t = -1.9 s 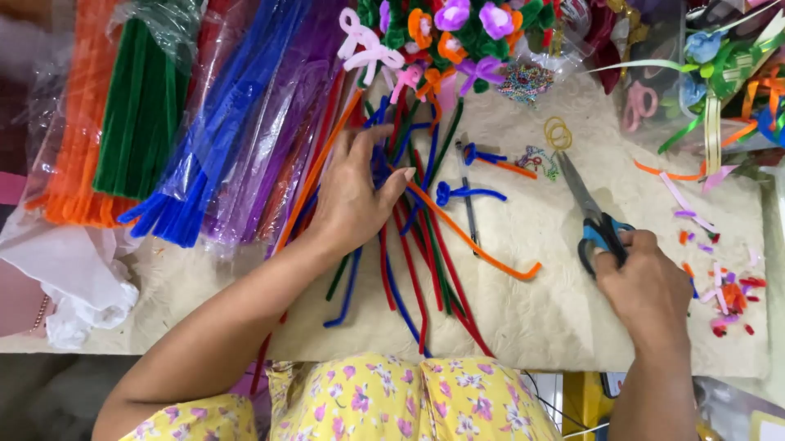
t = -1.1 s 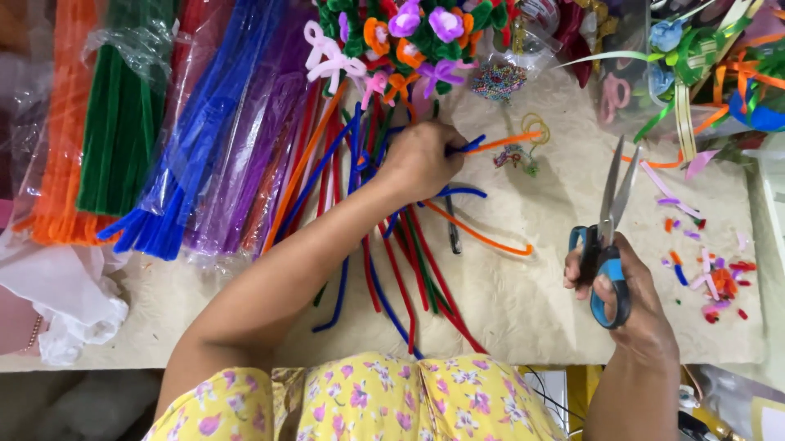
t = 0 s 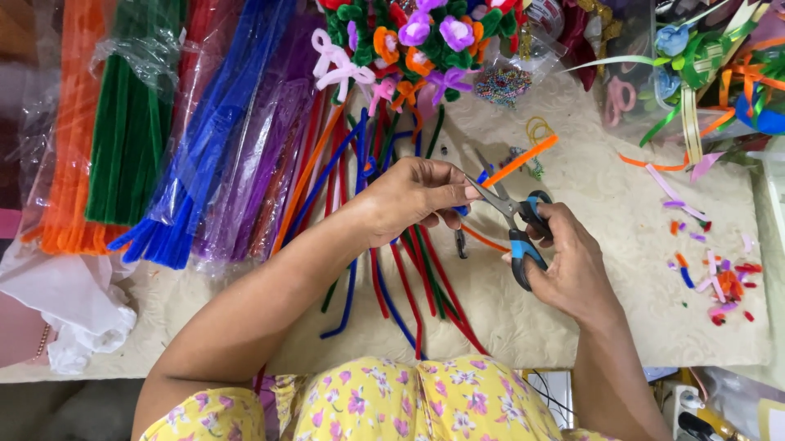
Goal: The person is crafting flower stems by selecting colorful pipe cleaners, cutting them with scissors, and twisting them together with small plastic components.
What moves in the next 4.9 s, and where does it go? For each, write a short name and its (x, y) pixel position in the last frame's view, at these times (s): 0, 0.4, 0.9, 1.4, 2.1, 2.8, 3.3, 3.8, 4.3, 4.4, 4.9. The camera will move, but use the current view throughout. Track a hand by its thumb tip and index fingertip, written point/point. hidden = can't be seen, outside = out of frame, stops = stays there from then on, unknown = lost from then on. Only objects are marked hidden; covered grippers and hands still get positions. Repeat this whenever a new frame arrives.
blue and black scissors: (510, 211) (495, 209) (493, 211) (495, 218) (565, 199) stops
short orange pipe cleaner: (519, 162) (522, 176) (527, 181) (530, 191) (476, 210) (476, 210) (470, 217) (504, 184) (467, 185) (461, 190) (497, 159)
blue pipe cleaner flower: (469, 196) (466, 205) (468, 212) (467, 219) (449, 158) (468, 159) (463, 164) stops
long orange pipe cleaner: (476, 235) (476, 235) (476, 235) (476, 235) (476, 235) (476, 235) (476, 235) (476, 235) (454, 234) (457, 234) (471, 248)
left hand: (472, 195)/(474, 198) (474, 204)/(476, 203) (477, 208)/(478, 206) (478, 217)/(477, 216) (453, 164)/(448, 162) (450, 161)/(467, 160) (423, 197)/(429, 184) (442, 183)/(455, 178) (366, 155)/(372, 155) (369, 168)/(372, 158) (409, 189)/(415, 175)
right hand: (517, 251)/(530, 217) (496, 253)/(515, 218) (481, 261)/(511, 224) (479, 267)/(511, 242) (552, 235)/(572, 226) (572, 230)/(612, 202) (489, 232)/(476, 207) (506, 191)/(506, 182) (474, 190)/(472, 189) (465, 196)/(466, 192) (502, 168)/(504, 165)

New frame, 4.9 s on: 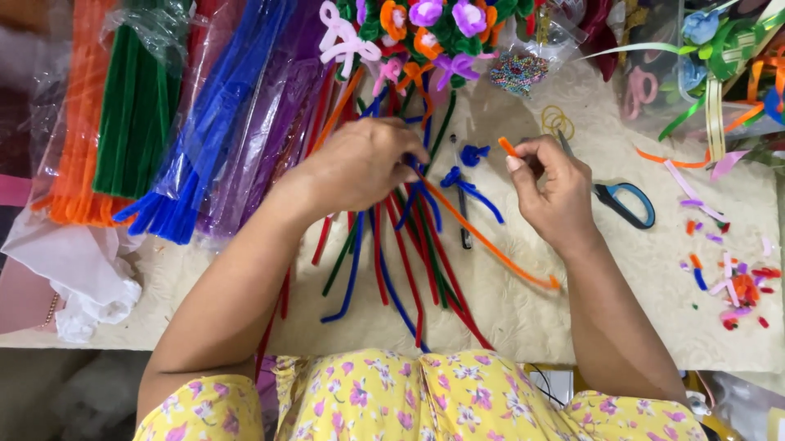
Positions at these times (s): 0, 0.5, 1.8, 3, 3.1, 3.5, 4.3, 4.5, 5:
short orange pipe cleaner: (509, 148) (482, 165) (477, 170) (473, 180) (474, 179) (478, 168) (475, 168) (476, 171) (473, 175)
long orange pipe cleaner: (478, 236) (485, 280) stops
left hand: (418, 176)/(424, 162) (463, 168)/(468, 152) (464, 166)/(465, 164) (467, 173)/(466, 175) (468, 168)/(466, 172) (474, 159)/(477, 164) (472, 158)/(473, 170) stops
right hand: (514, 158)/(517, 156) (490, 171)/(490, 170) (487, 176)/(480, 179) (484, 179)/(487, 182) (486, 176)/(489, 182) (483, 171)/(482, 175) (470, 174)/(475, 191) (475, 177)/(483, 195) (476, 175)/(480, 197)

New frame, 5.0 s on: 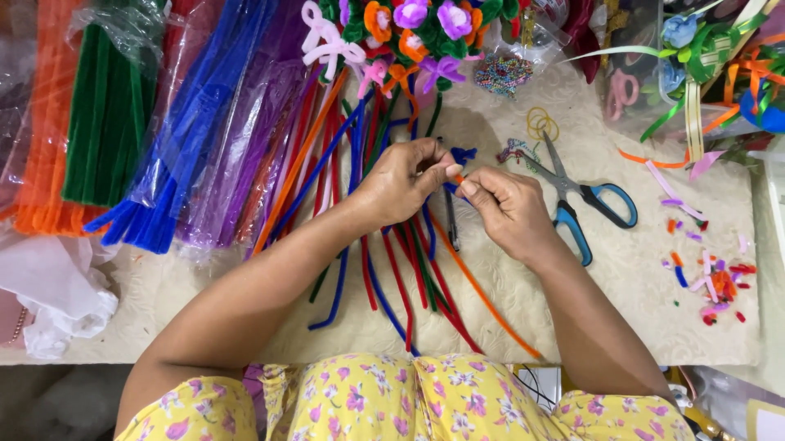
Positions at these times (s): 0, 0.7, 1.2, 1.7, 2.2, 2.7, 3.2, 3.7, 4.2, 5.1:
short orange pipe cleaner: (459, 178) (457, 180) (468, 162) (464, 172) hidden hidden hidden (488, 145) (480, 151) (499, 185)
blue pipe cleaner flower: (451, 189) (451, 189) (451, 189) (451, 189) (451, 189) (451, 189) (450, 188) (448, 187) (449, 161) (452, 160)
left hand: (455, 164)/(454, 170) (459, 164)/(460, 179) (463, 170)/(467, 146) (461, 166)/(464, 162) (460, 170)/(453, 167) (461, 172)/(464, 167) (457, 167)/(457, 162) (445, 178)/(446, 157) (438, 164)/(445, 152) (459, 163)/(463, 135)
right hand: (461, 178)/(466, 200) (462, 175)/(461, 199) (475, 164)/(471, 189) (463, 179)/(461, 201) (458, 174)/(456, 201) (466, 173)/(471, 197) (458, 180)/(468, 200) (488, 158)/(475, 174) (478, 160)/(465, 172) (492, 186)/(475, 175)

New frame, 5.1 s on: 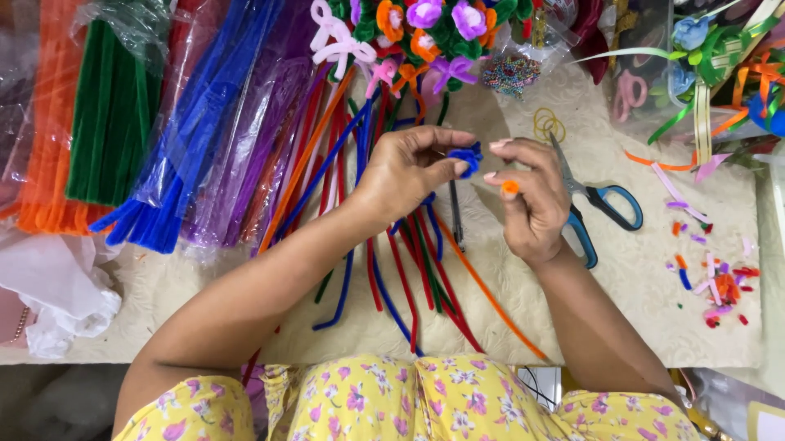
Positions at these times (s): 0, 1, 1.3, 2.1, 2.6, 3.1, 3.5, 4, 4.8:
short orange pipe cleaner: (510, 187) (500, 188) (499, 194) (507, 192) (519, 178) (530, 166) (527, 164) (517, 169) (529, 173)
blue pipe cleaner flower: (464, 162) (475, 172) (472, 172) (473, 176) (485, 173) (484, 177) (483, 171) (477, 181) (476, 184)
left hand: (468, 164)/(472, 135) (468, 169)/(481, 146) (463, 162)/(472, 141) (465, 172)/(480, 141) (478, 167)/(485, 157) (476, 181)/(489, 162) (476, 172)/(482, 152) (476, 179)/(479, 168) (469, 174)/(475, 168)
right hand: (504, 189)/(485, 176) (496, 190)/(480, 178) (495, 196)/(481, 182) (499, 194)/(481, 183) (511, 186)/(493, 179) (520, 183)/(500, 176) (517, 180)/(498, 171) (507, 185)/(488, 177) (521, 175)/(502, 169)

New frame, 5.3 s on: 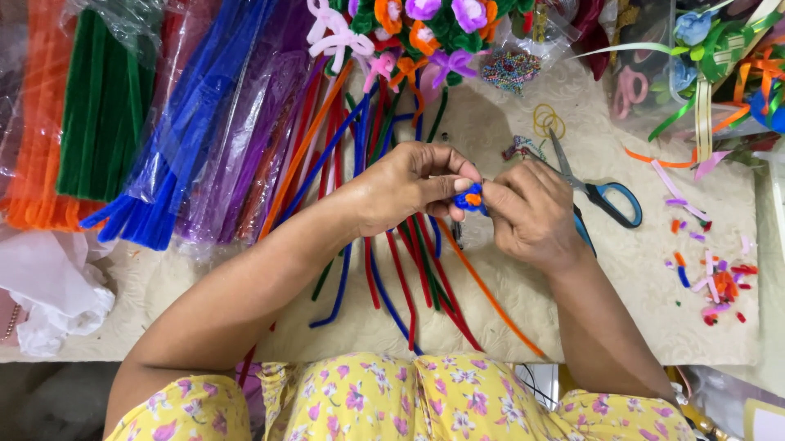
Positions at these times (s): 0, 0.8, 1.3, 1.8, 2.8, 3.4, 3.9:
short orange pipe cleaner: (473, 200) hidden hidden hidden hidden hidden (491, 171)
blue pipe cleaner flower: (470, 198) (469, 184) (470, 185) (466, 190) (464, 179) (472, 184) (474, 194)
left hand: (469, 183)/(479, 183) (475, 186)/(478, 165) (471, 180)/(479, 159) (471, 193)/(474, 178) (468, 179)/(471, 172) (471, 182)/(480, 172) (473, 194)/(483, 184)
right hand: (482, 186)/(468, 182) (490, 186)/(480, 186) (464, 183)/(458, 187) (484, 195)/(482, 206) (469, 183)/(460, 161) (481, 188)/(484, 183) (487, 193)/(486, 190)

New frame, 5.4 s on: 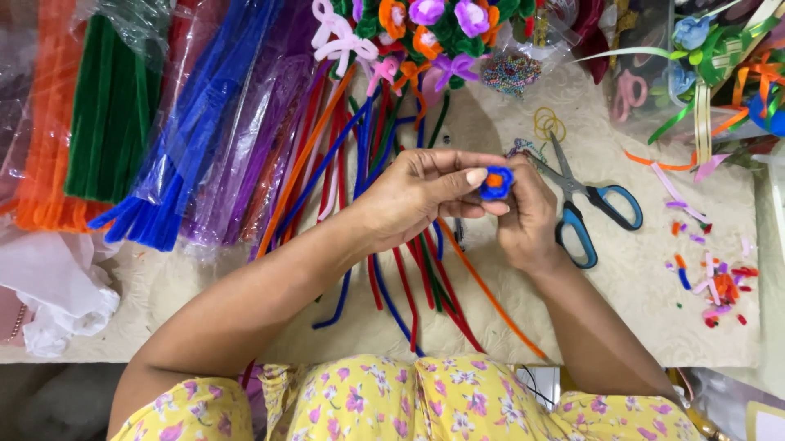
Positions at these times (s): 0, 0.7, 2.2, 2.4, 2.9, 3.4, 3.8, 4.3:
short orange pipe cleaner: (494, 181) (488, 185) (481, 168) (481, 188) (484, 171) (481, 174) (480, 179) (456, 180)
blue pipe cleaner flower: (494, 184) (489, 187) (473, 188) (480, 188) (482, 172) (481, 174) (480, 180) (456, 182)
left hand: (486, 176)/(504, 160) (475, 188)/(498, 166) (459, 183)/(476, 177) (471, 181)/(487, 167) (467, 168)/(486, 155) (477, 169)/(482, 160) (474, 172)/(483, 163) (447, 179)/(458, 163)
right hand: (498, 182)/(489, 184) (482, 186)/(468, 167) (477, 195)/(477, 194) (492, 185)/(488, 183) (508, 174)/(497, 162) (491, 176)/(488, 175) (488, 183)/(486, 182) (478, 186)/(475, 175)

